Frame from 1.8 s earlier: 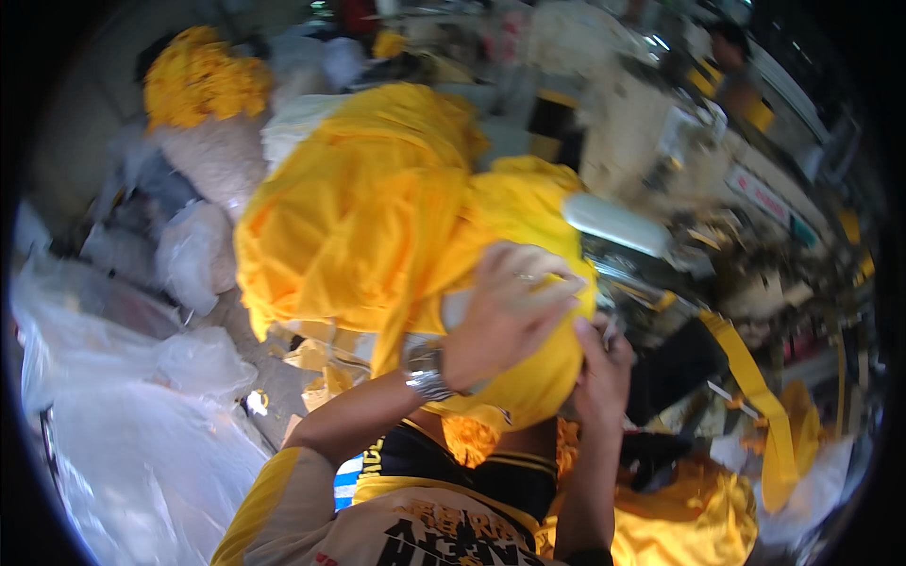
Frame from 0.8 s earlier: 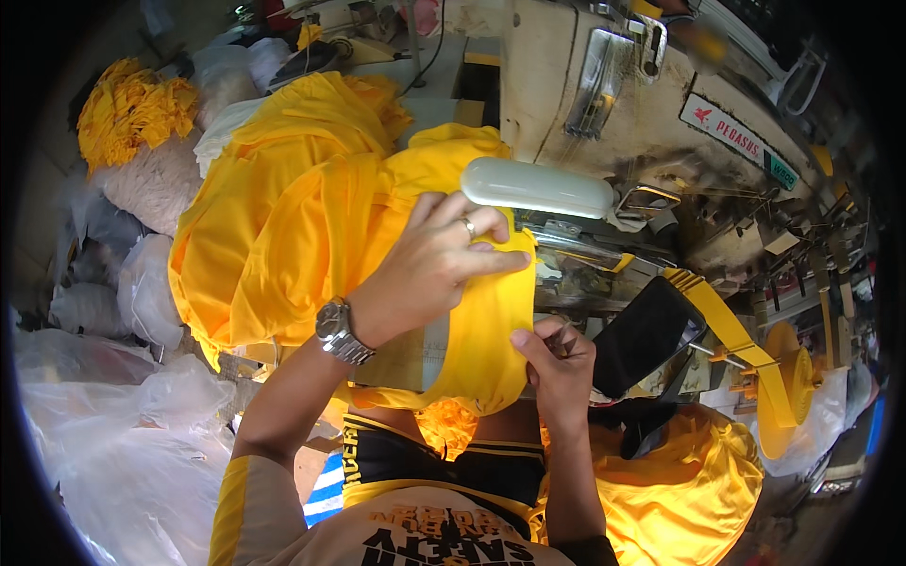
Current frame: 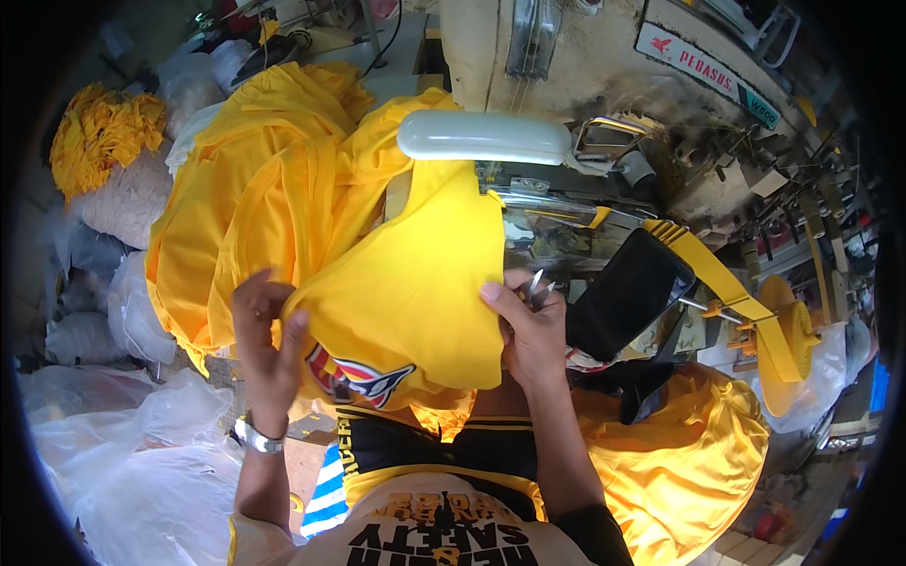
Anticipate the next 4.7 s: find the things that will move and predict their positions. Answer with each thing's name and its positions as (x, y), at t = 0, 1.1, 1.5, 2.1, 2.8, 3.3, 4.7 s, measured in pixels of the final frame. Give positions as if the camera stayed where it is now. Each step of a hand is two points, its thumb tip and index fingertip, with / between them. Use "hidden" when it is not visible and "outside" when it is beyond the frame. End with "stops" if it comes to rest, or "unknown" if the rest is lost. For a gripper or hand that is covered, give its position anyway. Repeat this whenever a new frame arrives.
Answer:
yellow Dickies shirt: (411, 276) (345, 261) (333, 232) (323, 232) (331, 224) (314, 278) (289, 399)
metal thread snips: (537, 291) (527, 301) (523, 294) (523, 288) (465, 344) hidden hidden
left hand: (318, 327)/(289, 286) (188, 139)/(154, 114) (465, 320)/(485, 291) (440, 255)/(471, 243) (445, 184)/(462, 154) (399, 229)/(405, 205) (270, 327)/(266, 290)
right hand: (484, 285)/(487, 287) (483, 292)/(477, 304) (483, 277)/(486, 283) (491, 253)/(499, 233) (434, 332)/(446, 292) (495, 284)/(513, 261) (435, 451)/(438, 425)

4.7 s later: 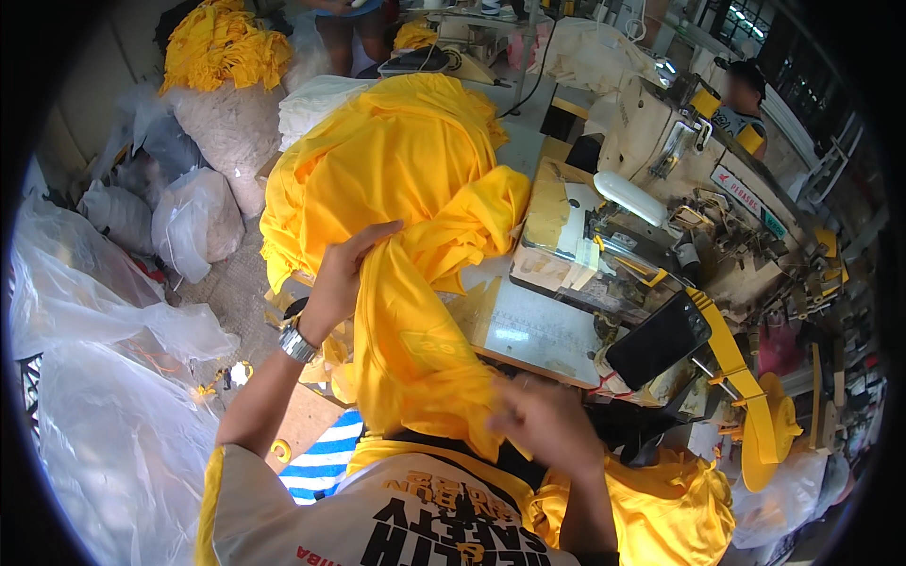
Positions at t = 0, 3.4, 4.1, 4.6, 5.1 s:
yellow Dickies shirt: (418, 318) (520, 469) stops
yellow Dickies shirt: hidden (455, 172) (455, 172) (335, 171) (328, 181)
metal thread snips: hidden hidden (509, 328) (504, 328) (490, 348)
left hand: (396, 268)/(410, 238) (558, 382)/(573, 364) (296, 226)/(287, 219) (265, 133)/(271, 133) (409, 295)/(414, 289)
right hand: (490, 420)/(499, 400) (601, 556)/(625, 522) (500, 325)/(502, 312) stops

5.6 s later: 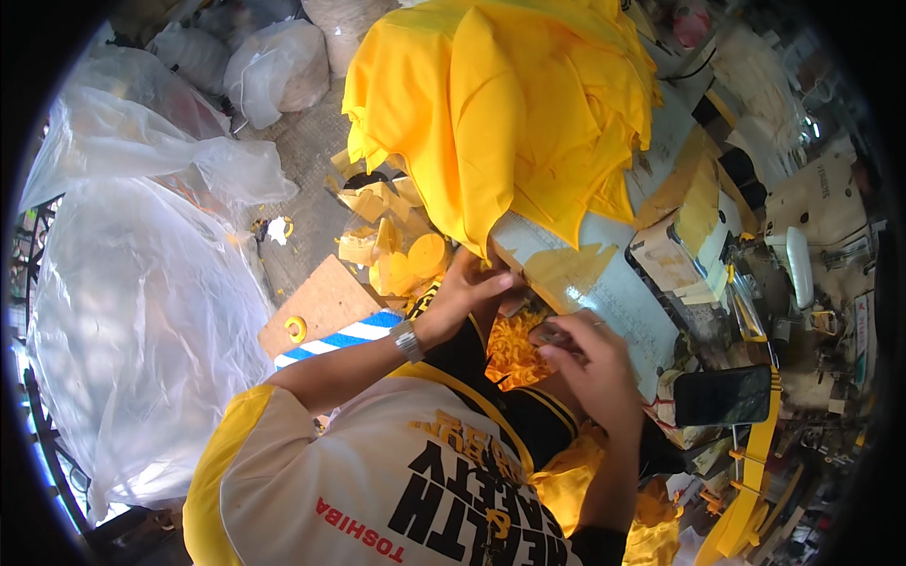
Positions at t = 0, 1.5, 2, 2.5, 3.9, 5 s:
yellow Dickies shirt: (488, 120) (479, 126) (485, 96) (559, 180) (548, 178) (569, 162)
metal thread snips: (549, 335) hidden hidden hidden (646, 390) hidden
left hand: (507, 274)/(508, 251) (462, 350)/(473, 356) (584, 135)/(599, 126) (664, 371)/(677, 369) (581, 356)/(593, 354) (737, 321)/(739, 314)
right hand: (549, 350)/(555, 324) (460, 314)/(470, 315) (497, 382)/(518, 370) (563, 416)/(578, 401) (634, 382)/(645, 376) (550, 319)/(582, 288)

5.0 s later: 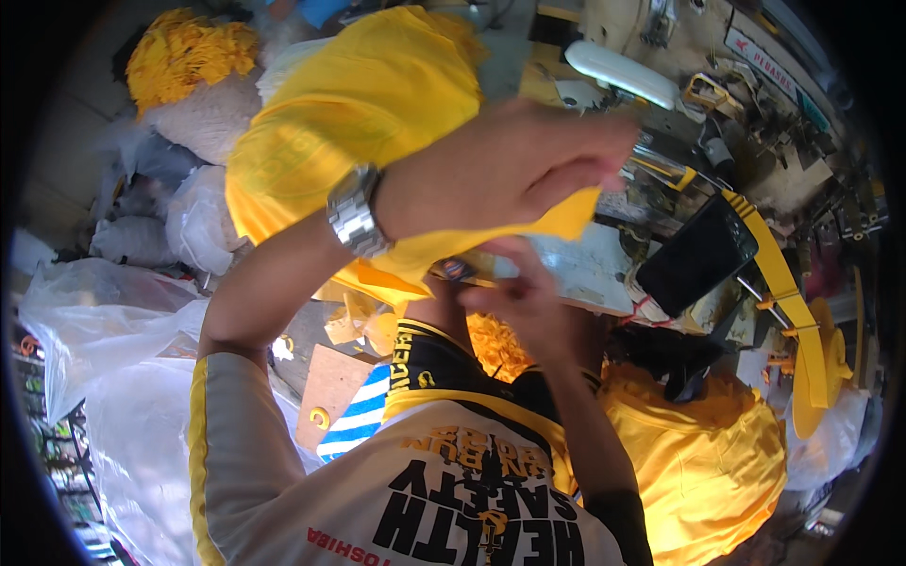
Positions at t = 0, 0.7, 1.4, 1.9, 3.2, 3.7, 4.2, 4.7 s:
yellow Dickies shirt: (382, 170) (450, 238) (423, 188) (434, 162) (443, 198) (468, 194) (510, 195) (512, 191)
metal thread snips: hidden hidden (563, 231) (577, 237) (580, 281) (620, 345) (635, 324) (622, 262)
left hand: (602, 177)/(598, 170) (569, 113)/(554, 111) (406, 138)/(399, 120) (499, 207)/(503, 189) (571, 114)/(559, 114) (547, 191)/(599, 152) (564, 142)/(584, 115) (555, 99)/(561, 83)
right hand: (467, 296)/(481, 253) (600, 433)/(609, 416) (527, 214)/(527, 231) (531, 224)/(529, 239) (539, 265)/(545, 275) (579, 339)/(574, 334) (594, 318)/(591, 316) (577, 251)/(578, 253)

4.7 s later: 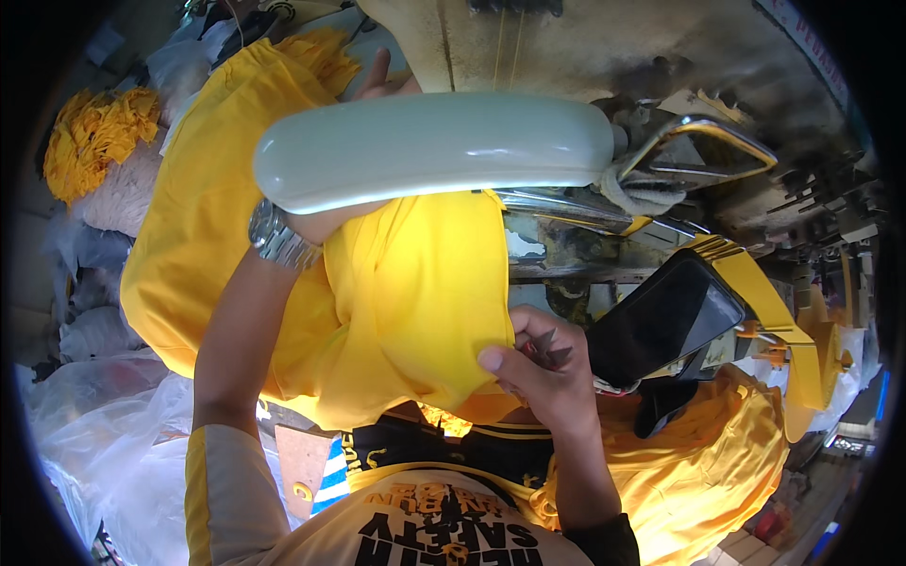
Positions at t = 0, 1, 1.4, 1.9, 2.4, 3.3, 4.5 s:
yellow Dickies shirt: (382, 290) (391, 297) (392, 291) (363, 252) (367, 288) (371, 287) (365, 281)
metal thread snips: (546, 350) (538, 324) (541, 322) (536, 319) (524, 294) (529, 317) (521, 324)
left hand: (426, 121)/(431, 96) (441, 262)/(462, 236) (449, 194)/(454, 163) (406, 76)/(401, 39) (408, 463)/(422, 465) (445, 260)/(470, 242) (344, 164)/(319, 133)
right hand: (481, 351)/(485, 348) (479, 305)/(477, 315) (485, 301)/(484, 311) (480, 297)/(483, 314) (460, 297)/(464, 293) (478, 286)/(491, 259) (484, 308)/(499, 330)

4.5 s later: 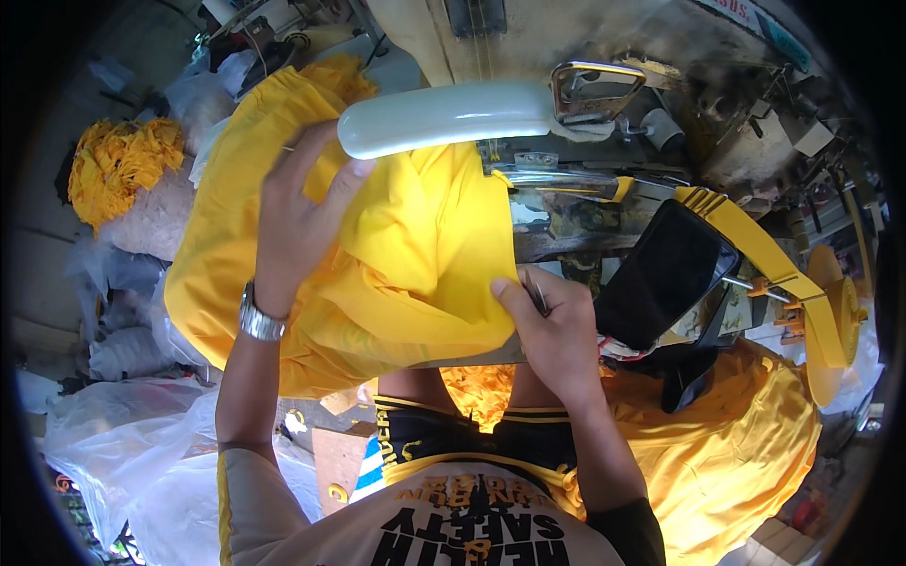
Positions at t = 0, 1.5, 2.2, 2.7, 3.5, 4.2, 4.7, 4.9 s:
yellow Dickies shirt: (396, 262) (437, 294) (426, 271) (413, 258) (361, 226) (340, 222) (382, 245) (397, 240)
metal thread snips: (537, 296) (543, 351) (558, 313) (561, 287) (564, 272) (521, 315) (571, 286) (570, 273)
left hand: (374, 165)/(350, 143) (371, 360)/(379, 298) (365, 331)/(353, 320) (344, 316)/(337, 312) (260, 263)/(229, 247) (338, 315)/(332, 282) (406, 377)/(388, 350) (485, 367)/(476, 310)
right hand: (502, 283)/(518, 304) (502, 354)/(500, 354) (511, 314)/(507, 318) (513, 285)/(503, 289) (511, 254)/(509, 270) (502, 267)/(489, 277) (514, 278)/(526, 286) (527, 261)/(533, 266)

